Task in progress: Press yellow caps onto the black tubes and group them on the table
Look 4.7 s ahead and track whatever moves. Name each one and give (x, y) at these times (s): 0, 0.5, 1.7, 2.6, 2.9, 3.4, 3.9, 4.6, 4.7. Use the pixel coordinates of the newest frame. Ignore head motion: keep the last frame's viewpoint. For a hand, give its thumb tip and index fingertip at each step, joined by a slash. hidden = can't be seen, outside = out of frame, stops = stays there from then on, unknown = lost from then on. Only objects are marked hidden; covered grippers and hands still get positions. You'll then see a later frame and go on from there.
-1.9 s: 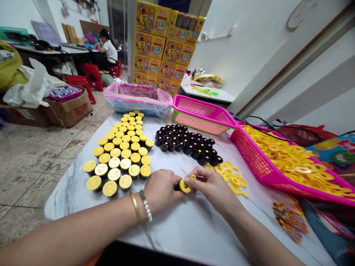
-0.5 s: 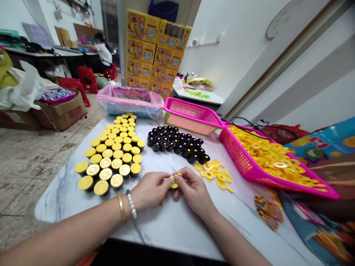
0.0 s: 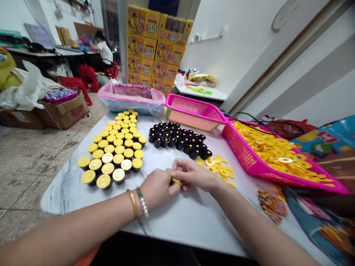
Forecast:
yellow cap: (176, 180) (170, 165) (146, 148) stops
black tube: (172, 183) (168, 170) (146, 154) stops
yellow cap: hidden hidden hidden (183, 194) (176, 192) (175, 190) (177, 187) (177, 188) (176, 191)
black tube: hidden hidden (172, 183) (174, 189) (172, 191) (173, 191) (175, 191) (173, 190) (172, 192)
left hand: (179, 182)/(176, 181) (169, 184)/(166, 166) (173, 191)/(177, 182) (177, 200)/(173, 193) (180, 205)/(174, 196) (179, 204)/(172, 195) (180, 191)/(179, 205) (183, 201)/(176, 194) (183, 202)/(176, 194)
right hand: (171, 174)/(176, 173) (167, 172)/(170, 166) (195, 176)/(192, 172) (182, 191)/(179, 190) (173, 186)/(173, 182) (173, 181)/(181, 188) (174, 181)/(182, 188) (171, 191)/(178, 187) (173, 192)/(178, 188)

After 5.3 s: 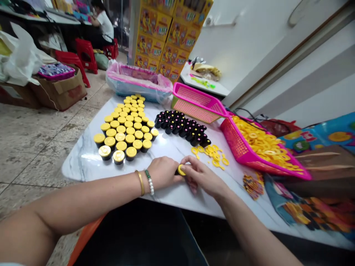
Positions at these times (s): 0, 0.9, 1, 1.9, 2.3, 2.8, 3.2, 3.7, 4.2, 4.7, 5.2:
yellow cap: (182, 170) (172, 148) (161, 142) (158, 140) stops
black tube: (177, 171) (167, 151) (158, 147) stops
yellow cap: hidden hidden hidden hidden (193, 165) (183, 182) (181, 169) stops
left hand: (185, 178)/(179, 175) (182, 180)/(177, 175) (184, 191)/(177, 186) (180, 172)/(178, 167) (180, 175)/(180, 160) (180, 174)/(180, 167) (182, 174)/(180, 170) (183, 175)/(180, 174) (187, 164)/(180, 173) (184, 175)/(182, 171) (188, 178)/(186, 175)
right hand: (181, 166)/(182, 167) (168, 146)/(168, 146) (160, 140)/(162, 142) (188, 161)/(185, 160) (188, 189)/(192, 167) (190, 182)/(185, 183) (184, 165)/(185, 167) (181, 162)/(183, 165) (180, 162)/(184, 165) (182, 168)/(181, 164) (193, 160)/(190, 165)

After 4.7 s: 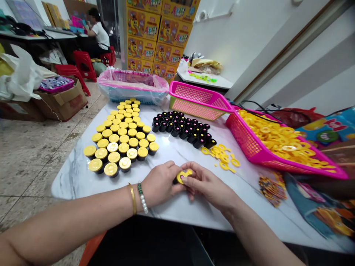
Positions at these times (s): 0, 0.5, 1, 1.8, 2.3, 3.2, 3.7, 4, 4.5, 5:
yellow cap: (182, 177) (181, 178) (181, 182) (155, 155) stops
black tube: (176, 180) (175, 177) (175, 181) (154, 161) stops
yellow cap: hidden hidden hidden hidden hidden (190, 189) (186, 178) (183, 177) (186, 179) (185, 180)
black tube: hidden hidden hidden hidden (177, 150) (178, 173) (178, 177) (176, 178) (183, 184) (178, 181)
left hand: (185, 185)/(182, 179) (188, 189)/(187, 184) (181, 192)/(182, 186) (184, 203)/(187, 199) (179, 176)/(184, 161) (178, 181)/(179, 172) (182, 185)/(179, 182) (185, 185)/(183, 183) (190, 177)/(187, 184) (188, 190)/(186, 183)
right hand: (180, 178)/(181, 172) (192, 167)/(190, 173) (181, 172)/(180, 173) (166, 136)/(166, 136) (180, 151)/(182, 154) (189, 222)/(189, 197) (185, 174)/(186, 170) (182, 175)/(185, 176) (182, 173)/(185, 177) (192, 174)/(191, 177)

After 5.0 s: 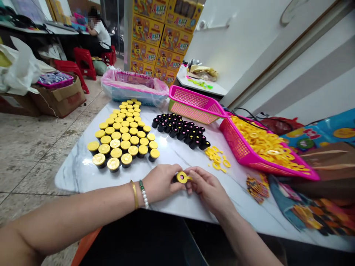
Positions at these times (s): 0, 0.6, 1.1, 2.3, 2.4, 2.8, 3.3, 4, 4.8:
yellow cap: (182, 177) (182, 179) (180, 178) (161, 143) stops
black tube: (175, 179) (176, 181) (176, 180) (160, 149) stops
black tube: hidden hidden hidden (199, 157) (195, 165) (190, 167) (187, 168) (189, 167) (187, 165)
left hand: (184, 187)/(182, 181) (184, 187)/(184, 188) (176, 186)/(175, 173) (189, 167)/(189, 149) (190, 170)/(196, 160) (188, 172)/(193, 167) (187, 172)/(190, 169) (189, 171)/(191, 169) (185, 169)/(189, 166)
right hand: (189, 172)/(187, 176) (189, 179)/(185, 175) (179, 186)/(179, 172) (200, 160)/(198, 156) (202, 173)/(199, 165) (219, 169)/(222, 168) (213, 166)/(208, 162) (230, 182)/(228, 184) (209, 184)/(209, 170)

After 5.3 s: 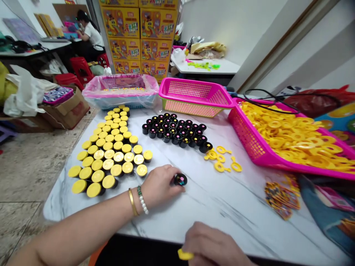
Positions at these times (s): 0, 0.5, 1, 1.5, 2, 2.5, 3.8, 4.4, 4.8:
yellow cap: (185, 254) (184, 184) (184, 182) (184, 182) (184, 184) (184, 182) (145, 141) stops
black tube: (180, 180) (178, 182) (178, 183) (178, 183) (181, 187) (180, 185) (147, 147) stops
black tube: (206, 147) (206, 147) (206, 147) (206, 147) (206, 147) (206, 147) (206, 147) (196, 161) (172, 175)
left hand: (181, 188)/(181, 180) (187, 190)/(181, 188) (187, 189)/(184, 189) (185, 188)/(183, 188) (186, 180)/(185, 190) (184, 189)/(183, 185) (163, 179)/(158, 167) (177, 183)/(174, 159) (175, 183)/(175, 173)
right hand: (191, 246)/(183, 252) (180, 183)/(185, 180) (180, 177)/(186, 179) (180, 176)/(184, 179) (183, 174)/(183, 175) (189, 178)/(188, 176) (147, 145)/(148, 143) (195, 164)/(195, 157) (202, 164)/(205, 157)

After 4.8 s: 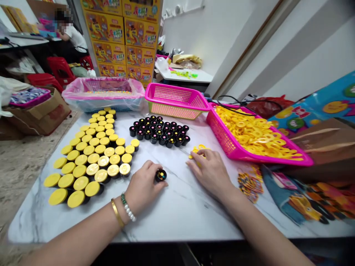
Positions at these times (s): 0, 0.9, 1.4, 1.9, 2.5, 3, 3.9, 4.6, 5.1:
yellow cap: hidden (184, 172) (169, 243) (174, 224) (166, 184) (165, 182) (169, 185) stops
black tube: (160, 175) (162, 178) (165, 182) (168, 183) (164, 186) (163, 183) (167, 186) (165, 192) (161, 187)
left hand: (164, 183)/(163, 173) (166, 186)/(163, 171) (167, 189)/(164, 181) (169, 192)/(163, 184) (172, 191)/(166, 187) (171, 192)/(164, 186) (172, 197)/(162, 186) (169, 186)/(167, 197) (171, 198)/(171, 191)
right hand: (187, 163)/(189, 156) (179, 207)/(182, 177) (175, 248)/(167, 254) (170, 222)/(169, 225) (161, 174)/(169, 178) (159, 173)/(169, 178) (164, 173)/(171, 178) (165, 178)/(170, 180) (165, 175)/(169, 180)

